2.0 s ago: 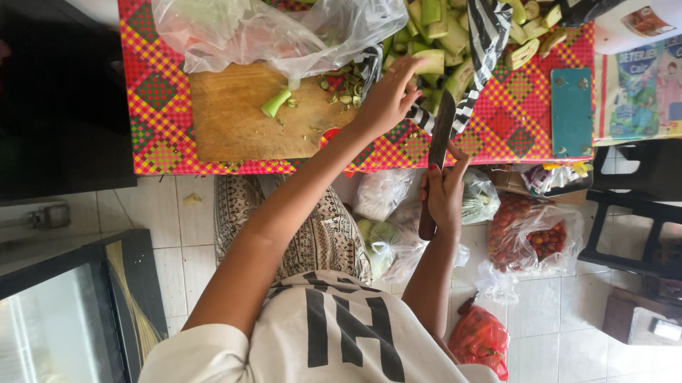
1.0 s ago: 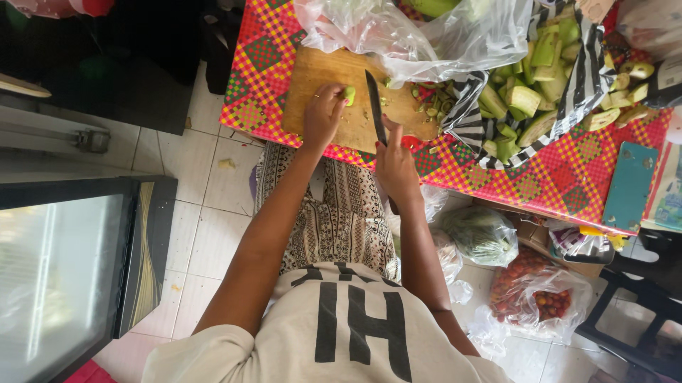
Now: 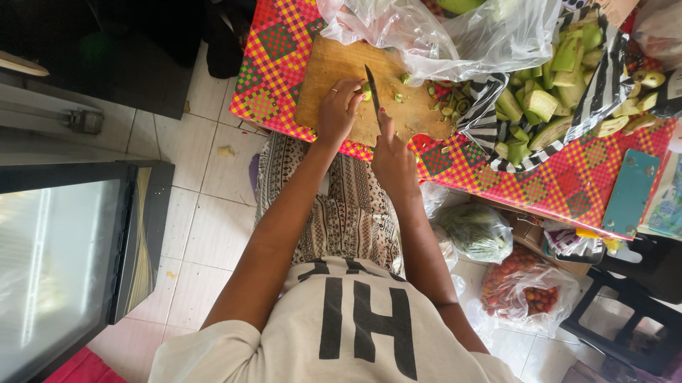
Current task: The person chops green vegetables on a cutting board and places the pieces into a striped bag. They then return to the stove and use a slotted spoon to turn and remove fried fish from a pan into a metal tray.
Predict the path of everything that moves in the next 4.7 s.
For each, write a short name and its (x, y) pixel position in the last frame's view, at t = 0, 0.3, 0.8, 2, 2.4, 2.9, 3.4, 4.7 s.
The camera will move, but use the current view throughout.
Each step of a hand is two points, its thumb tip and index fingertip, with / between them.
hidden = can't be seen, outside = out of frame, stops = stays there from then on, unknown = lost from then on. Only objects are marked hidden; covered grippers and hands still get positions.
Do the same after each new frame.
dark-bladed knife with wooden handle: (379, 119) (376, 116) (377, 110) (375, 112) (397, 93) (397, 93) (397, 93) hidden
small green eggplant piece: (364, 91) (364, 92) (366, 90) (326, 52) (369, 97) (514, 91) hidden hidden
left hand: (364, 93)/(363, 81) (363, 93)/(362, 82) (365, 93)/(362, 83) (327, 51)/(324, 38) (367, 94)/(367, 87) (426, 103)/(432, 70) (336, 81)/(304, 20) outside
right hand: (379, 139)/(385, 112) (379, 147)/(381, 115) (385, 136)/(385, 103) (373, 135)/(375, 100) (385, 119)/(411, 92) (504, 113)/(525, 97) (474, 53)/(524, 15) outside

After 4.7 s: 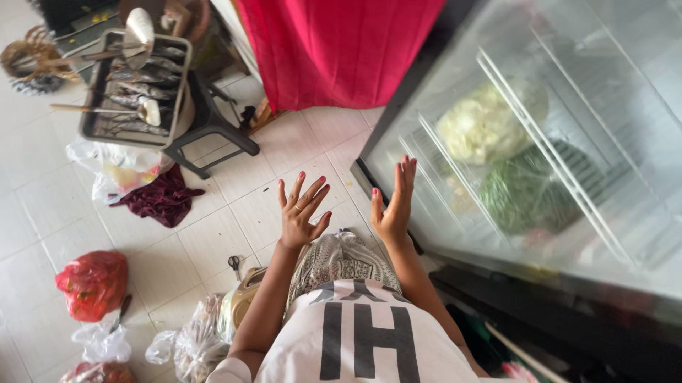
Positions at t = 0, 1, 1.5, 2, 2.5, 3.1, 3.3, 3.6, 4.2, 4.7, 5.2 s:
metal spatula with wooden handle: (110, 111) (110, 111) (110, 111) (110, 111) (110, 111) (118, 106) (116, 98) (66, 49) outside outside outside
left hand: (329, 210)/(328, 188) (155, 128)/(132, 100) (21, 128)/outside outside outside outside outside outside outside outside outside
right hand: (378, 188)/(400, 165) (214, 113)/(221, 81) (122, 61)/(120, 29) (105, 118)/(115, 98) (106, 102)/(106, 113) (92, 103)/(95, 101) (79, 114)/(87, 109) (36, 84)/(44, 82) outside outside outside

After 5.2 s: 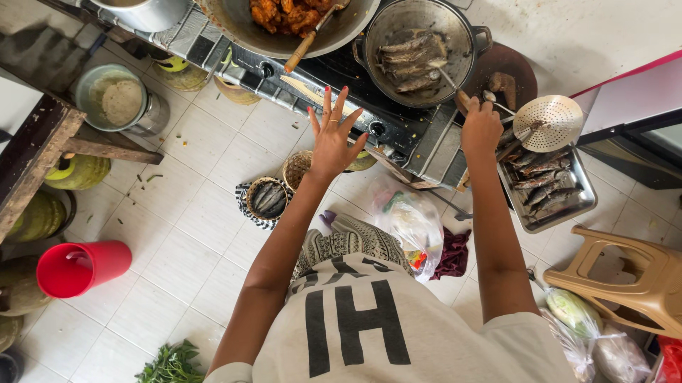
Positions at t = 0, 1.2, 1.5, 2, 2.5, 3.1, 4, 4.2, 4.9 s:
metal spatula with wooden handle: (452, 85) (436, 74) (435, 64) (463, 88) (465, 124) (470, 52) (437, 57) (433, 65) (435, 54)
left hand: (366, 137)/(363, 113) (365, 116)/(359, 92) (366, 117)/(360, 94) (346, 100)/(342, 79) (354, 144)/(354, 118) (365, 121)/(364, 95) (366, 111)/(364, 88) (363, 112)/(360, 89) (350, 107)/(345, 85)
right hand: (471, 113)/(474, 96) (456, 101)/(459, 81) (452, 89)/(456, 71) (462, 121)/(469, 110) (464, 159)/(459, 156) (471, 70)/(480, 62) (454, 88)/(454, 74) (453, 89)/(452, 81) (455, 84)/(452, 71)

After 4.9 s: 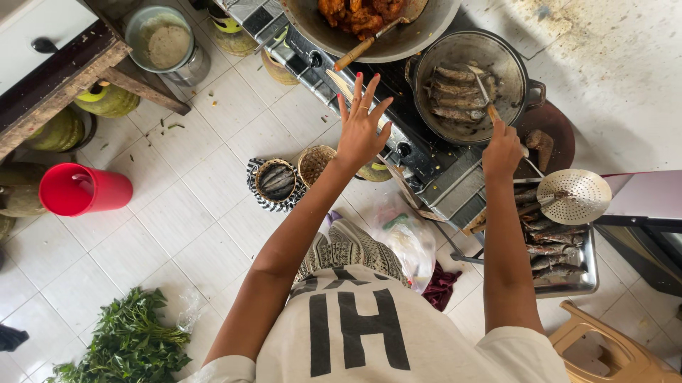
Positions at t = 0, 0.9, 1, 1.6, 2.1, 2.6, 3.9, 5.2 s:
metal spatula with wooden handle: (486, 97) (482, 102) (482, 102) (478, 95) (489, 96) (523, 119) (513, 110) (477, 124)
left hand: (388, 124)/(390, 102) (397, 125)/(401, 102) (397, 125)/(400, 103) (387, 122)/(390, 102) (391, 124)/(395, 104) (405, 126)/(412, 105) (399, 127)/(404, 104) (396, 123)/(399, 103)
right hand: (496, 132)/(498, 118) (490, 140)/(496, 123) (489, 138)/(495, 122) (485, 120)/(488, 110) (500, 127)/(505, 118) (524, 136)/(533, 133) (521, 146)/(526, 137) (491, 159)/(492, 145)

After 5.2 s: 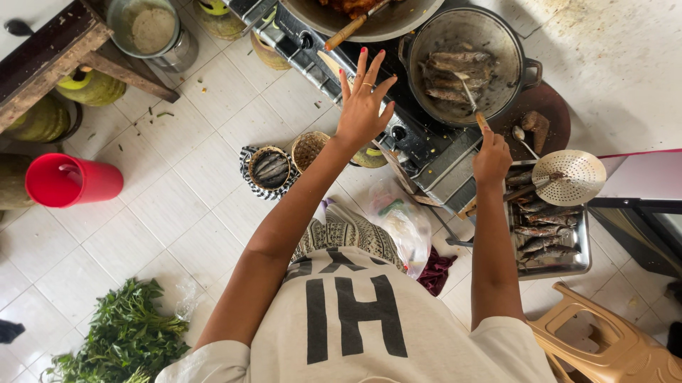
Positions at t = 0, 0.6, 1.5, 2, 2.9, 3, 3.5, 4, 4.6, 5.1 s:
metal spatula with wooden handle: (473, 104) (478, 99) (476, 94) (477, 90) (481, 78) (476, 83) (477, 82) (475, 80) (484, 72) (483, 89)
left hand: (390, 104)/(393, 83) (388, 103)/(391, 81) (386, 100)/(389, 78) (391, 107)/(395, 86) (381, 104)/(384, 83) (382, 104)/(384, 83) (380, 101)/(384, 82) (381, 100)/(386, 80) (379, 95)/(384, 77) (386, 99)/(391, 80)
right hand: (487, 140)/(488, 126) (490, 135)/(492, 124) (487, 122)/(489, 114) (493, 121)/(495, 107) (491, 107)/(494, 93) (490, 112)/(492, 98) (488, 112)/(492, 96) (488, 104)/(490, 93) (489, 109)/(497, 95) (494, 120)/(502, 112)

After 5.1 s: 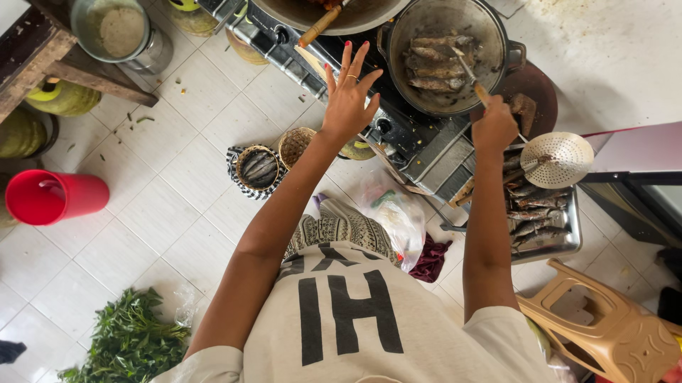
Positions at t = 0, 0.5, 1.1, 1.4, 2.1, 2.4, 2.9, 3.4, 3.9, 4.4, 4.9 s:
metal spatula with wooden handle: (473, 79) (499, 84) (506, 70) (473, 90) (457, 96) (455, 101) (457, 100) (462, 99) stops
right hand: (486, 110)/(494, 101) (511, 105)/(517, 99) (527, 101)/(527, 92) (498, 112)/(494, 103) (476, 121)/(474, 106) (471, 132)/(470, 119) (471, 136)/(474, 123) (477, 132)/(480, 122) (475, 135)/(478, 123) (477, 130)/(480, 118) (477, 121)/(478, 107)

